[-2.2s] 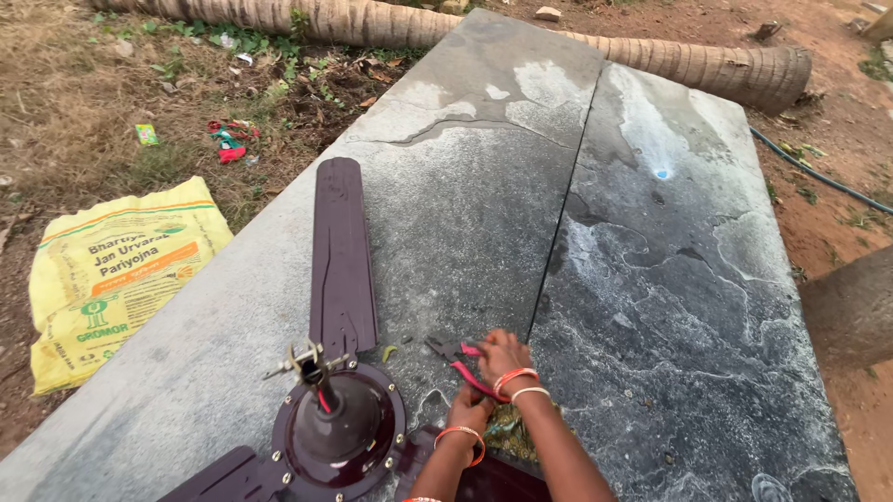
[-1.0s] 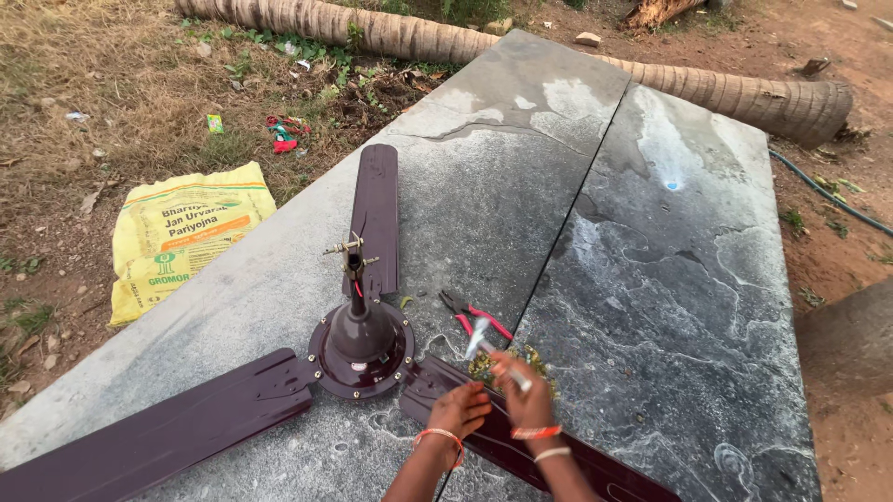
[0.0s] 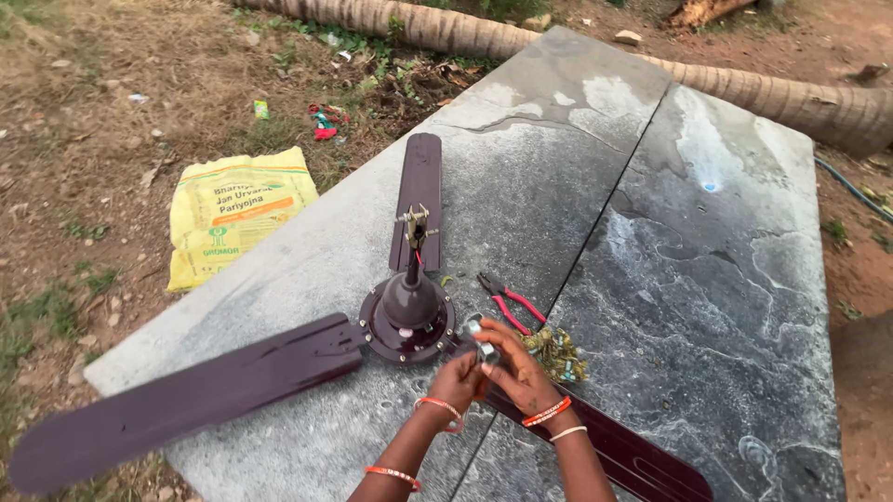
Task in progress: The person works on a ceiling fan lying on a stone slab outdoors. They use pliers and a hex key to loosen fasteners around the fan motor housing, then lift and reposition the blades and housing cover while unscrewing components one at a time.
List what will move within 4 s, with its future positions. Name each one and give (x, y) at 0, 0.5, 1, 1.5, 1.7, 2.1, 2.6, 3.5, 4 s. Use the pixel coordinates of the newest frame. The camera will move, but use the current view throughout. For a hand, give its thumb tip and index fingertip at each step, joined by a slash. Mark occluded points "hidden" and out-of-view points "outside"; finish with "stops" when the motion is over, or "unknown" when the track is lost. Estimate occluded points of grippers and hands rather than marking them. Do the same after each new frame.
silver T-shaped socket wrench: (481, 342) (476, 347) (495, 337) (498, 324) (495, 324) (484, 317) (465, 311) (461, 304) (453, 323)
left hand: (491, 359)/(495, 367) (470, 353)/(477, 351) (414, 323)/(405, 315) (439, 333)/(383, 285) (439, 340)/(376, 297) (447, 356)/(383, 324) (443, 352)/(384, 327) stops
right hand: (484, 370)/(477, 337) (464, 356)/(475, 333) (497, 338)/(514, 324) (487, 330)/(502, 318) (485, 329)/(499, 317) (477, 326)/(490, 310) (462, 321)/(475, 308) (459, 315)/(471, 305) (458, 326)/(454, 317)

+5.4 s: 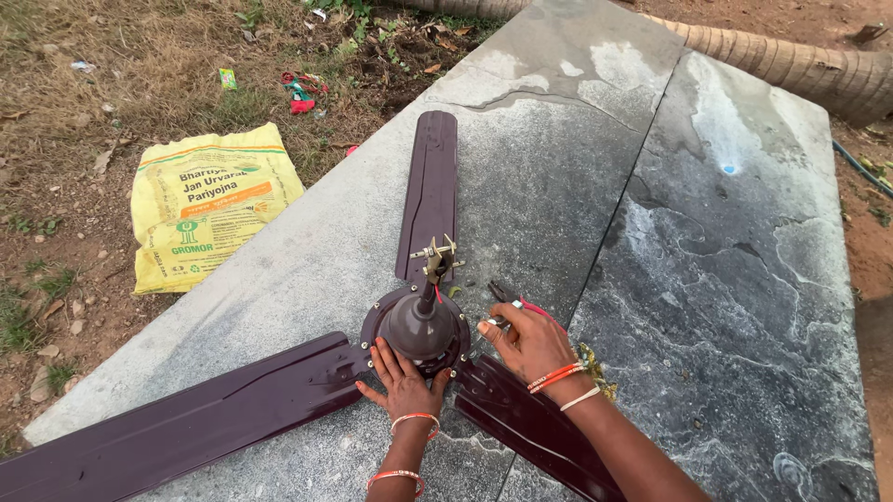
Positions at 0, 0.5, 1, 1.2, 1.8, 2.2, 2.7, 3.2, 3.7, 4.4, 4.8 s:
silver T-shaped socket wrench: (497, 321) (497, 319) (493, 325) (491, 324) (492, 330) (495, 331) (486, 337) (491, 336) stops
right hand: (480, 328)/(494, 315) (483, 335)/(487, 328) (503, 349)/(485, 295) (520, 348)/(493, 311) (502, 342)/(476, 333) (478, 356)/(477, 340) (500, 356)/(485, 324) (493, 358)/(479, 339) (489, 363)/(492, 313) (500, 343)/(478, 331) (488, 348)/(481, 321)

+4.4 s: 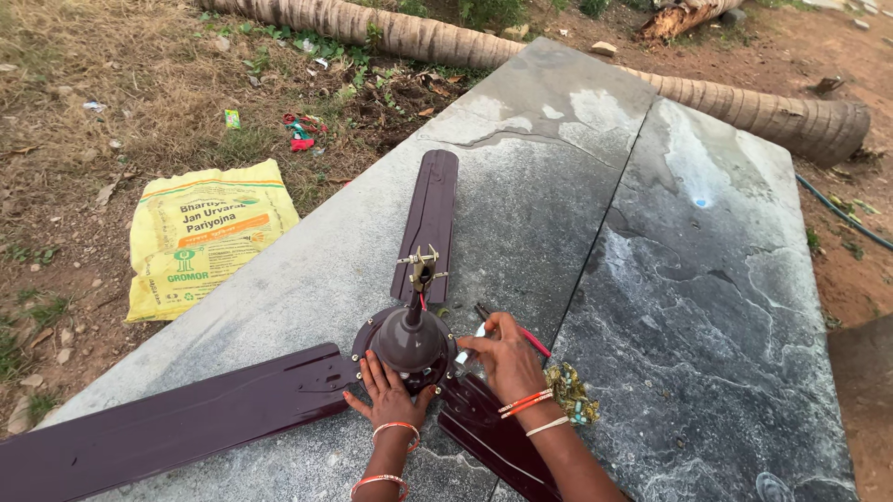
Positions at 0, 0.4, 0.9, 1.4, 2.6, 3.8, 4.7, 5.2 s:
right hand: (485, 356)/(463, 344) (472, 360)/(466, 334) (482, 354)/(460, 347) (476, 360)/(467, 325) (484, 355)/(463, 339) (471, 362)/(463, 351) stops

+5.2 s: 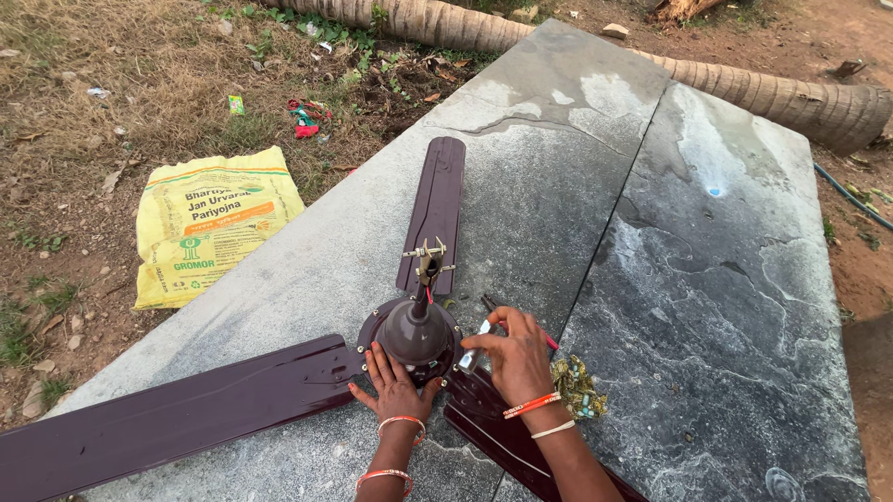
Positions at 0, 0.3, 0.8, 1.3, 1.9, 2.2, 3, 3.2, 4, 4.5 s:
right hand: (491, 348)/(469, 341) (473, 354)/(468, 339) (488, 347)/(467, 339) (476, 350)/(470, 329) (475, 352)/(467, 339) (480, 349)/(476, 317) (481, 353)/(467, 341) (473, 355)/(469, 339) (481, 354)/(464, 341) (483, 356)/(478, 305)

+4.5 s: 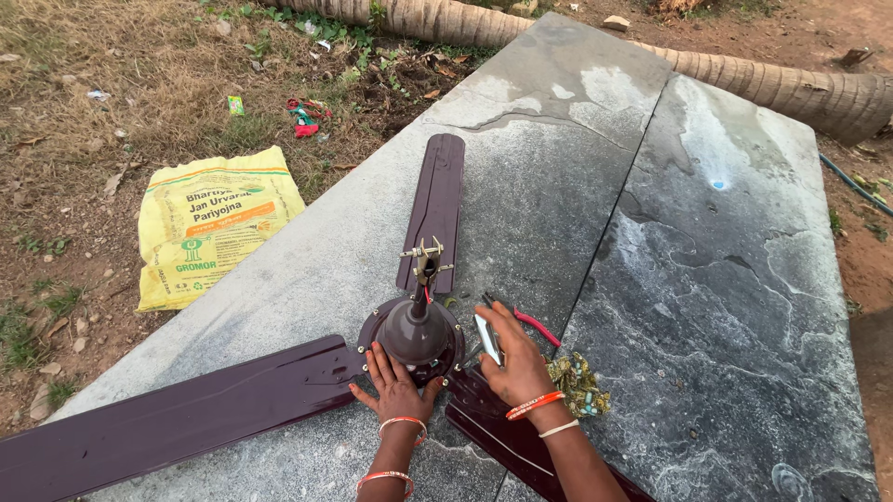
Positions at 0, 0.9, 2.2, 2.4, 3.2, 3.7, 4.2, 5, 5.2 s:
maroon ceiling fan: (413, 342) (412, 342) (409, 350) (407, 348) (393, 368) (394, 367) (411, 355) stops
silver T-shaped socket wrench: (487, 337) (537, 326) (508, 362) (506, 360) (503, 353) stops
left hand: (444, 380)/(385, 346) (441, 380)/(384, 347) (437, 321)/(406, 301) (429, 308)/(416, 305) (412, 335)/(398, 330) (413, 337)/(405, 323) (433, 325)/(425, 313) (440, 329)/(418, 301) (438, 344)/(403, 302)
right hand: (485, 355)/(478, 303) (533, 335)/(555, 300) (510, 373)/(522, 354) (508, 372)/(524, 350) (445, 327)/(445, 316) (448, 328)/(443, 325) (458, 327)/(452, 326) (474, 337)/(473, 338) (478, 338)/(479, 339)

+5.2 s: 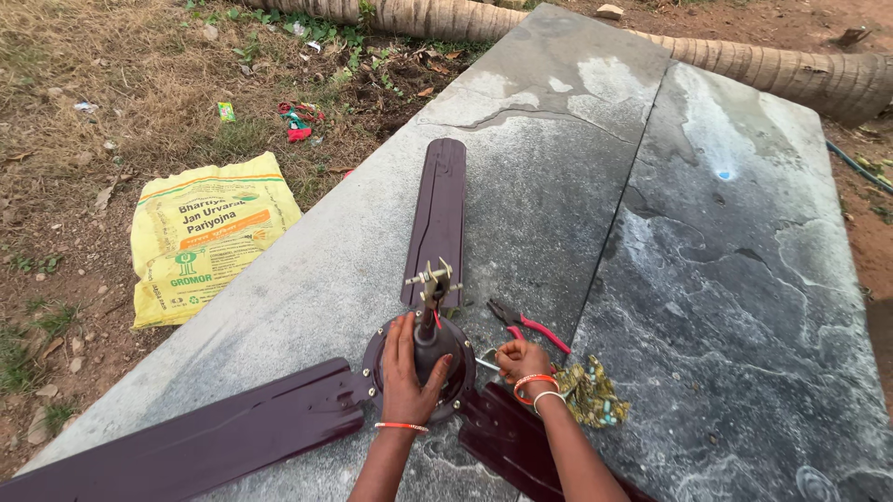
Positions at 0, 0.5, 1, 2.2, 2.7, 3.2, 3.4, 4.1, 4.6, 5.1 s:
yellow-green patterned cloth: (589, 393) (589, 393) (602, 387) (610, 342) stops
left hand: (446, 357)/(408, 316) (435, 367)/(403, 317) (433, 369)/(398, 325) (437, 375)/(399, 334) stops
right hand: (487, 346)/(489, 347) (529, 351)/(524, 346) (555, 362)/(550, 355) (538, 343)/(536, 339) (504, 340)/(503, 332) (525, 339)/(523, 331) (523, 343)/(520, 337) (521, 346)/(518, 331) (519, 357)/(529, 355) (514, 342)/(510, 329)

